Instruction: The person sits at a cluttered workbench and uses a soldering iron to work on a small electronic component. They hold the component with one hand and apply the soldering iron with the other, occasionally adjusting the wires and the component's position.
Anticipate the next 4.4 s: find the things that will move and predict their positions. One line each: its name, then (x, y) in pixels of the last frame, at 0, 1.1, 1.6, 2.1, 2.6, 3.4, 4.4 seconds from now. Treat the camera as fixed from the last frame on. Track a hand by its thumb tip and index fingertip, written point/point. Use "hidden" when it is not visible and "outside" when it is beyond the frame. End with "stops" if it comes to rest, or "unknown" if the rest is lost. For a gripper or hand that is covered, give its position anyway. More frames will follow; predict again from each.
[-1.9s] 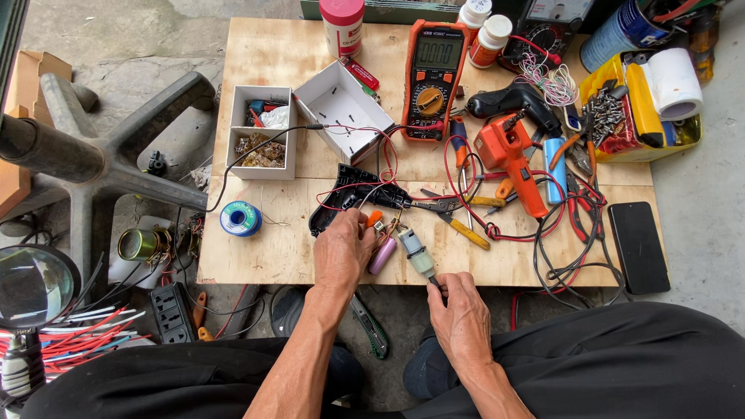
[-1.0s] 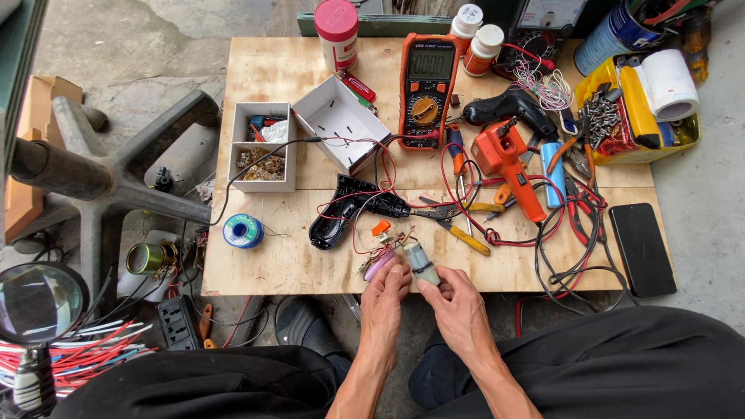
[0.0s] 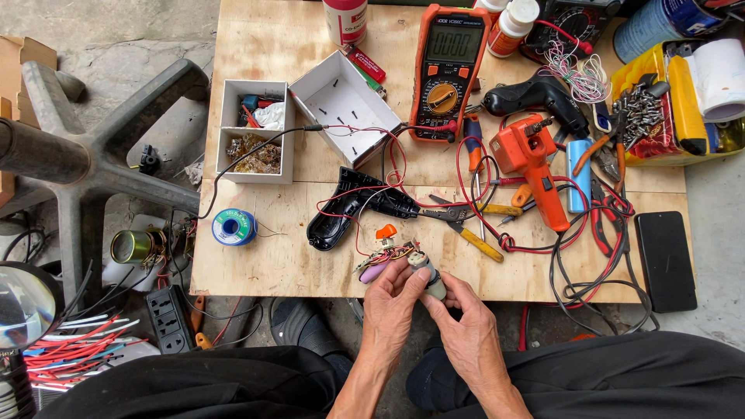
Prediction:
small geared motor wired to a pink battery and orange switch: (423, 271) (426, 274) (426, 274) (422, 273) (427, 273) (426, 270) (392, 278)
left hand: (426, 273)/(417, 256) (417, 269)/(405, 253) (402, 261)/(415, 250) (401, 264)/(410, 278) (403, 264)/(421, 263) (402, 263)/(420, 261) (386, 258)/(396, 272)
right hand: (425, 298)/(435, 274) (427, 299)/(439, 280) (425, 300)/(440, 278) (425, 303)/(436, 280) (437, 298)/(444, 273) (436, 296)/(443, 272) (394, 310)/(396, 280)

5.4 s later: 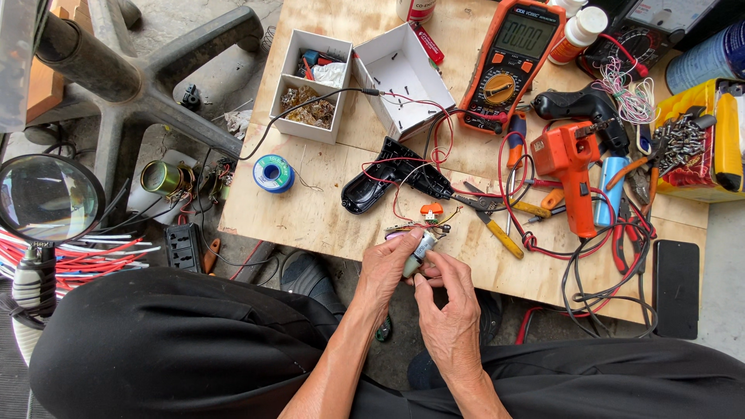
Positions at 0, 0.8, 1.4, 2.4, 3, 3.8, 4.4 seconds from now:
small geared motor wired to a pink battery and orange switch: (420, 251) (420, 252) (421, 252) (417, 252) (418, 252) (426, 255) (436, 251)
left hand: (420, 230)/(428, 244) (422, 232)/(428, 246) (421, 232)/(427, 248) (408, 224)/(428, 234) (406, 225)/(428, 236) (396, 232)/(426, 231) (423, 256)/(420, 232)
right hand: (422, 278)/(426, 253) (423, 280)/(427, 253) (422, 280)/(423, 257) (421, 280)/(430, 250) (422, 280)/(431, 250) (427, 281)/(439, 251) (439, 273)/(442, 249)

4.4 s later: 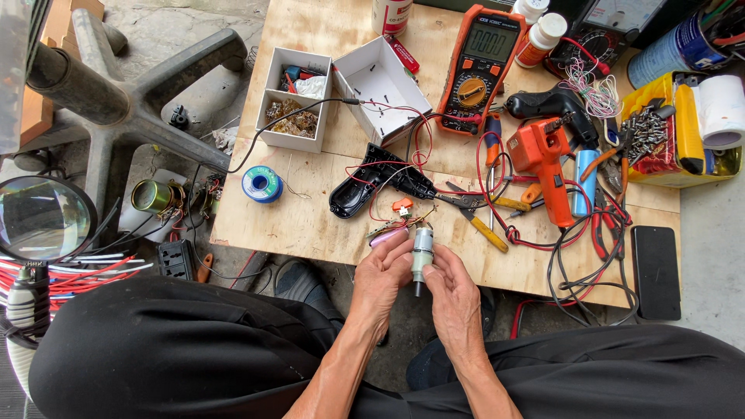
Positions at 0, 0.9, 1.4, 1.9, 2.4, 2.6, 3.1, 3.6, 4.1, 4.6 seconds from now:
left hand: (411, 254)/(407, 232) (418, 256)/(419, 243) (428, 268)/(419, 242) (424, 267)/(417, 242) (420, 258)/(416, 241) (422, 258)/(416, 241) (423, 259)/(415, 243) (421, 255)/(413, 244) (414, 251)/(414, 244) (401, 253)/(403, 246)
right hand: (427, 269)/(429, 246) (446, 264)/(441, 251) (448, 268)/(439, 253) (445, 268)/(435, 255) stops

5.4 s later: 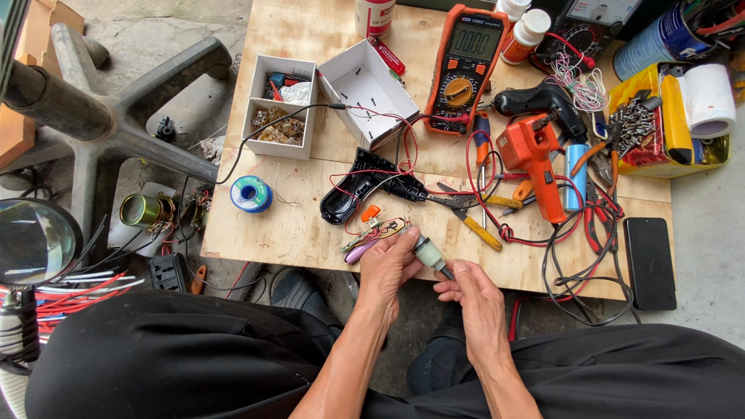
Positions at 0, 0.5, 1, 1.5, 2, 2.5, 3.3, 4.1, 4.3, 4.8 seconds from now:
small geared motor wired to a pink battery and orange switch: (423, 248) (427, 249) (422, 247) (415, 243) (408, 244) (413, 252) (422, 248) stops
left hand: (416, 228)/(418, 233) (416, 228)/(419, 236) (409, 227)/(410, 238) (402, 229)/(413, 231) (394, 232)/(413, 228) (400, 241)/(409, 236) (394, 244)/(398, 234) (385, 205)/(389, 213) (339, 189)/(349, 183) (380, 216)/(386, 196)
right hand: (460, 264)/(443, 262) (457, 269)/(444, 283) (463, 269)/(434, 283) (450, 270)/(423, 283) (433, 279)/(415, 294) (410, 275)/(418, 258) (428, 271)/(438, 251) (424, 264)/(439, 236) stops

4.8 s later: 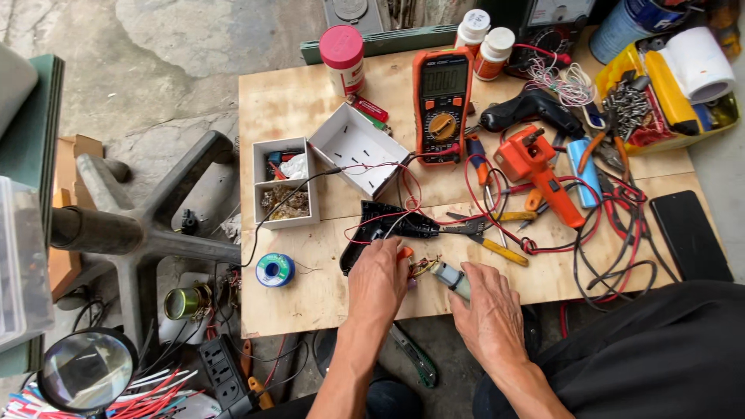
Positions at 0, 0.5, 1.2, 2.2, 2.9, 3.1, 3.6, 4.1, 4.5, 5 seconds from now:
left hand: (398, 261)/(399, 240) (408, 258)/(406, 253) (410, 260)/(391, 241) (414, 259)/(399, 245) stops
right hand: (451, 299)/(464, 265) (457, 297)/(468, 267) (458, 300)/(469, 271) (466, 308)/(476, 281) (473, 311)/(480, 288) (473, 311)/(479, 291) (474, 309)/(479, 294) stops

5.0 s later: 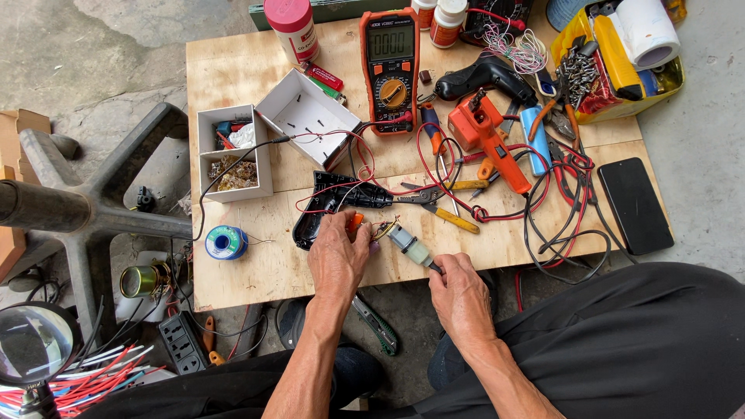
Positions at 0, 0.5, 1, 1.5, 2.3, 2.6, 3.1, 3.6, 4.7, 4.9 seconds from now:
left hand: (366, 226)/(355, 216) (366, 226)/(357, 218) (366, 227)/(353, 214) (365, 227)/(354, 214) (365, 227)/(356, 217) (367, 227)/(356, 213) (366, 226)/(357, 215) (367, 226)/(353, 211) (361, 237)/(354, 221) (362, 242)/(354, 221)
right hand: (432, 273)/(434, 267) (432, 273)/(434, 267) (416, 271)/(431, 249) (416, 266)/(426, 244) stops

